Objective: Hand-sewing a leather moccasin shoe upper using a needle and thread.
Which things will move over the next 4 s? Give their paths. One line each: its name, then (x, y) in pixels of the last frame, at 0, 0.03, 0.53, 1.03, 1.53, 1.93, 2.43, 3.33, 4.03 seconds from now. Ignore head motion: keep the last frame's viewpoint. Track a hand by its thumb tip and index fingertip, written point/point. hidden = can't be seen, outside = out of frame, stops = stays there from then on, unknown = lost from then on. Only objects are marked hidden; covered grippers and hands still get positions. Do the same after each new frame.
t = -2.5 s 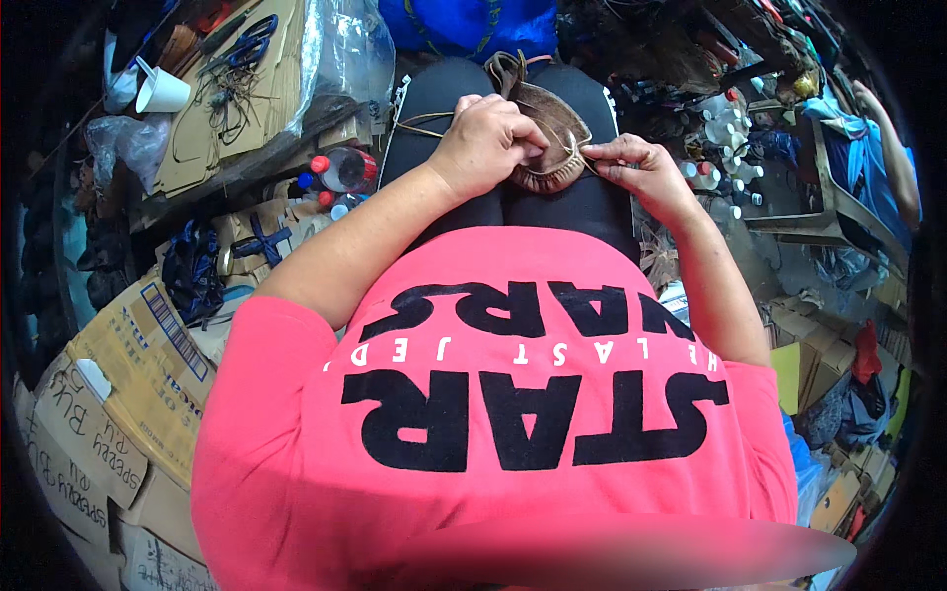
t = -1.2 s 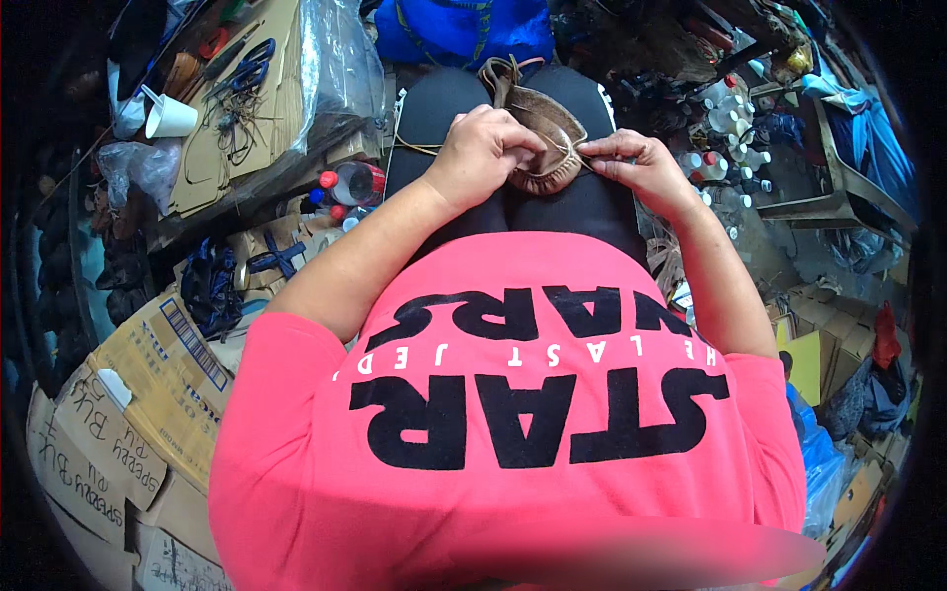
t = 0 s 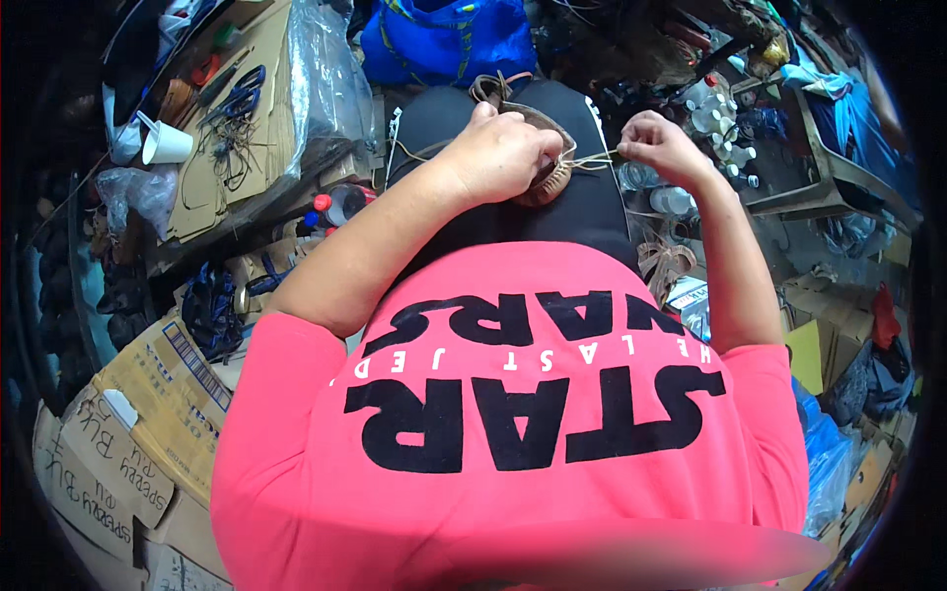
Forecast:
brown leather moccasin upper: (547, 151) (548, 147) (543, 148) (534, 153) (511, 150) (515, 145) (505, 160) (505, 160) (515, 166)
tan sewing thread with needles: (592, 158) (595, 155) (577, 158) (557, 161) (551, 137) (519, 160) (510, 161) (554, 156) (561, 158)
left hand: (541, 163)/(545, 159) (541, 161)/(545, 158) (540, 160)/(543, 154) (521, 158)/(521, 157) (485, 150)/(479, 146) (486, 165)/(486, 164) (432, 113)/(436, 123) (474, 144)/(491, 116) (548, 165)/(560, 157)
right hand: (627, 141)/(633, 139) (629, 140)/(634, 136) (600, 186)/(599, 170) (594, 166)/(586, 162) (750, 69)/(734, 63) (535, 147)/(548, 143) (610, 80)/(566, 77) (645, 191)/(626, 170) (577, 173)/(574, 162)

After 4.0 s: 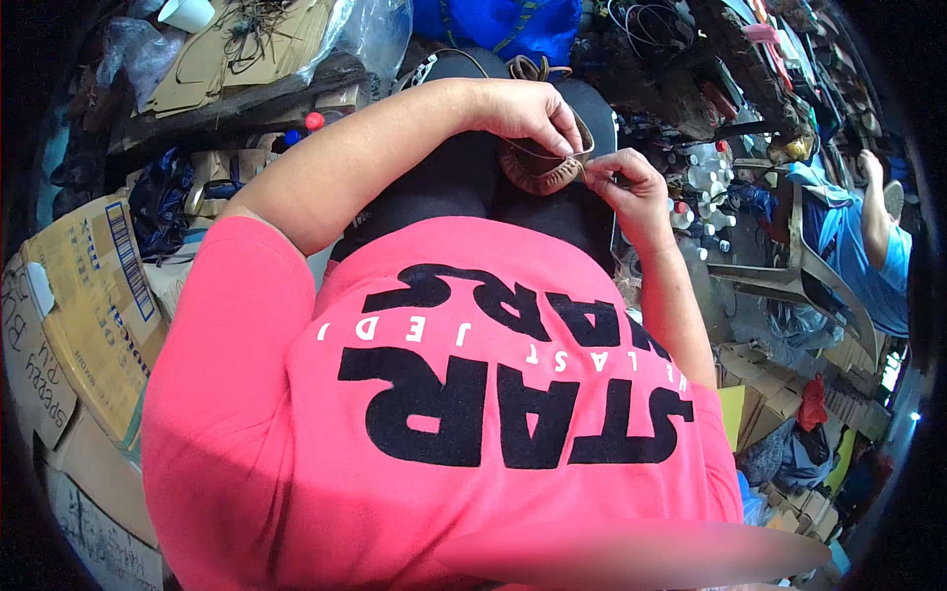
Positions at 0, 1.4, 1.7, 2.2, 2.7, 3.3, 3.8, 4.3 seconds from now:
left hand: (566, 160)/(576, 158) (494, 38)/(475, 74) (468, 7)/(448, 47) (577, 151)/(572, 139) (577, 153)/(576, 150) (573, 154)/(583, 155) (563, 163)/(581, 162) (558, 150)/(569, 139)
right hand: (586, 179)/(589, 168) (685, 269)/(680, 269) (682, 298)/(678, 310) (605, 177)/(608, 173) (629, 203)/(624, 188) (599, 183)/(594, 168) (603, 178)/(592, 169) (590, 178)/(586, 165)

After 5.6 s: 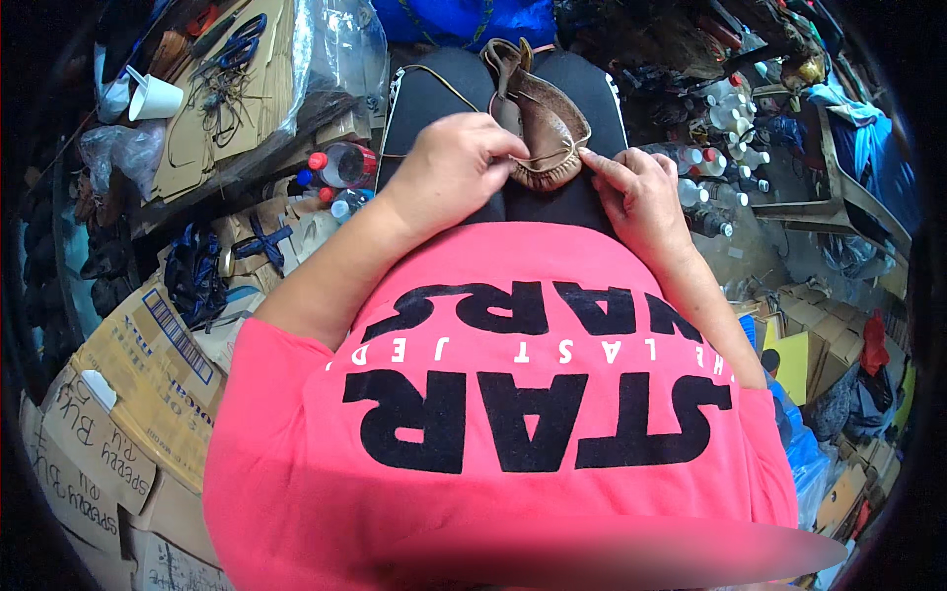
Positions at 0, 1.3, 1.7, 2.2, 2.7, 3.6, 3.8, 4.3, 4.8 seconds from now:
tan sewing thread with needles: (562, 154) (568, 145) (569, 147) (569, 154) (570, 144) (582, 143) (584, 140) (621, 135) (576, 138)
left hand: (504, 159)/(519, 146) (523, 137)/(542, 130) (522, 137)/(539, 132) (540, 133)/(556, 133) (546, 140)/(557, 132) (536, 134)/(533, 125) (555, 137)/(556, 130) (595, 143)/(572, 135) (538, 140)/(540, 133)
right hand: (605, 183)/(584, 154) (623, 167)/(588, 147) (621, 166)/(586, 146) (607, 158)/(584, 143) (606, 150)/(584, 134) (607, 141)/(610, 143) (605, 148)/(610, 146) (660, 120)/(663, 119) (612, 150)/(602, 143)

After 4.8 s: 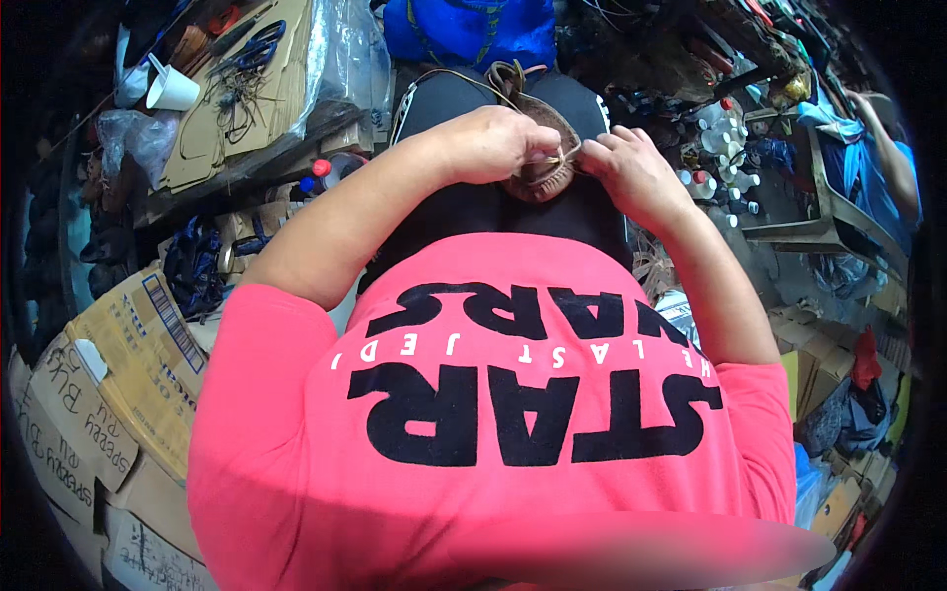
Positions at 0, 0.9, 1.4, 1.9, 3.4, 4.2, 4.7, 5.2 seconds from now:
brown leather moccasin upper: (545, 145) (534, 140) (534, 140) (534, 154) (533, 138) (533, 138) (533, 133) (538, 124)
tan sewing thread with needles: (568, 155) (570, 157) (574, 158) (574, 156) (551, 156) (570, 158) (548, 141) (452, 118)
left hand: (532, 157)/(534, 151) (252, 72)/(251, 61) (488, 109)/(502, 89) (565, 154)/(561, 145) (436, 131)/(441, 117) (330, 90)/(339, 82) (508, 178)/(510, 166) (554, 202)/(545, 174)
right hand: (602, 168)/(593, 161) (688, 212)/(683, 202) (650, 199)/(641, 181) (596, 164)/(589, 154) (614, 165)/(609, 165) (733, 220)/(721, 217) (566, 148)/(570, 128) (580, 172)/(601, 177)

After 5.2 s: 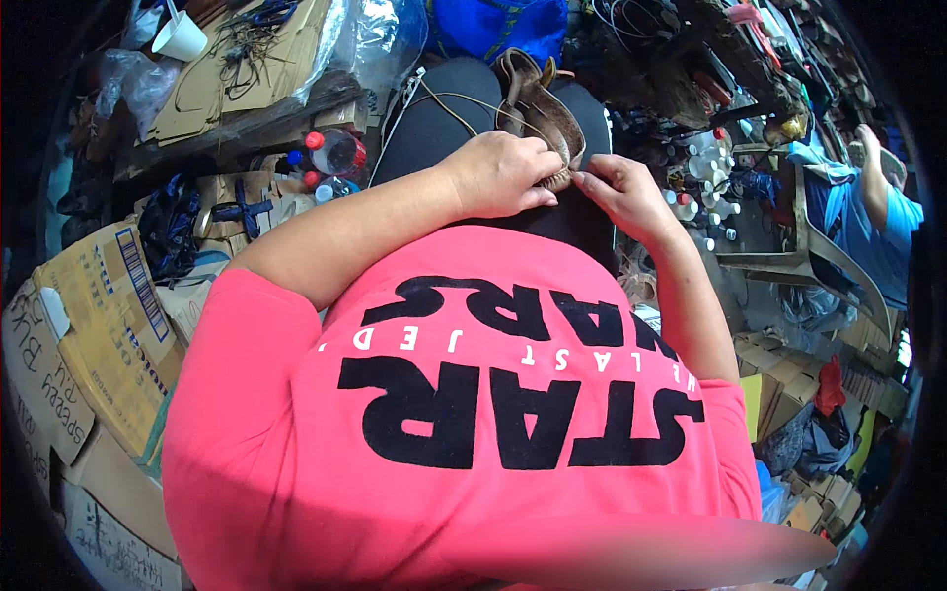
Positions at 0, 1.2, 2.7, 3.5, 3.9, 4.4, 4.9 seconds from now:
brown leather moccasin upper: (545, 126) (536, 147) (537, 136) (542, 137) stops
tan sewing thread with needles: (462, 106) (570, 166) (548, 160) (556, 166) (559, 166) (562, 165) (568, 165)
left hand: (550, 202)/(544, 174) (549, 153)/(563, 143) (502, 150)/(519, 143) (525, 154)/(541, 153) (536, 153)/(548, 151) (541, 161)/(544, 151) (529, 155)/(529, 149)
right hand: (578, 177)/(596, 185) (598, 189)/(588, 172) (595, 195)/(575, 173) (596, 185)/(573, 167) (588, 183)/(570, 164) (571, 173)/(569, 164) (592, 173)/(595, 170)

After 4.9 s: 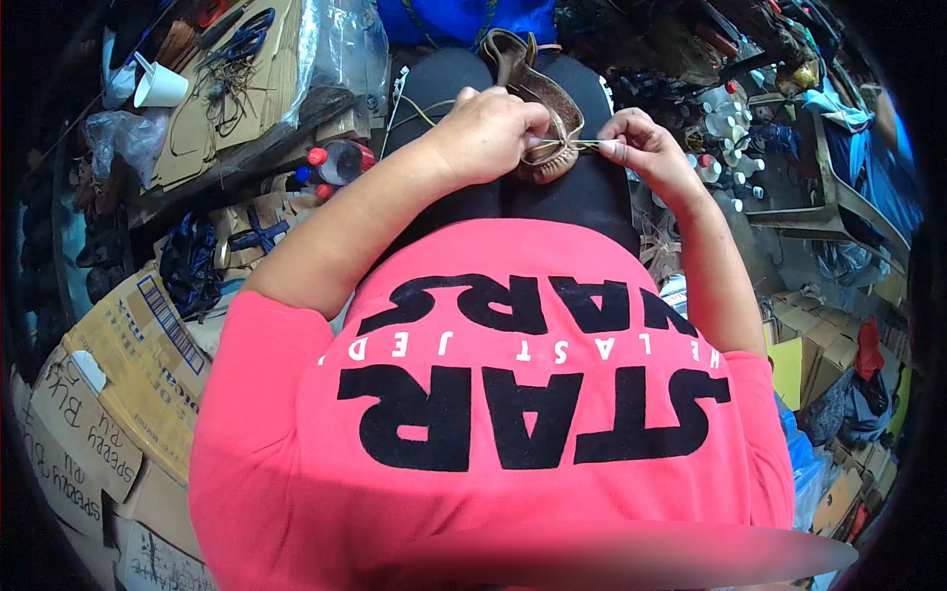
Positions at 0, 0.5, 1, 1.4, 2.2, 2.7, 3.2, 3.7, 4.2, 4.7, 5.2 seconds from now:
brown leather moccasin upper: (547, 118) (555, 114) (543, 118) (527, 112) (548, 116) (541, 116) (541, 116) (541, 129) (538, 128) (541, 132) (547, 125)
tan sewing thread with needles: (574, 143) (605, 146) (567, 144) (563, 131) (593, 142) (568, 138) (558, 133) (590, 136) (579, 142) (576, 147) (569, 149)
left hand: (532, 139)/(531, 132) (548, 142)/(549, 141) (511, 133)/(517, 134) (382, 77)/(385, 81) (589, 125)/(576, 123) (509, 53)/(551, 85) (147, 123)/(136, 124) (562, 130)/(570, 115) (558, 137)/(568, 130) (551, 147)/(571, 143) (538, 141)/(543, 120)
right hand: (601, 148)/(604, 144) (646, 138)/(646, 136) (607, 151)/(600, 146) (700, 146)/(695, 149) (628, 158)/(620, 159) (716, 83)/(682, 89) (768, 248)/(769, 242) (616, 139)/(608, 128) (600, 152)/(590, 140) (606, 160)/(587, 152) (597, 155)/(595, 157)

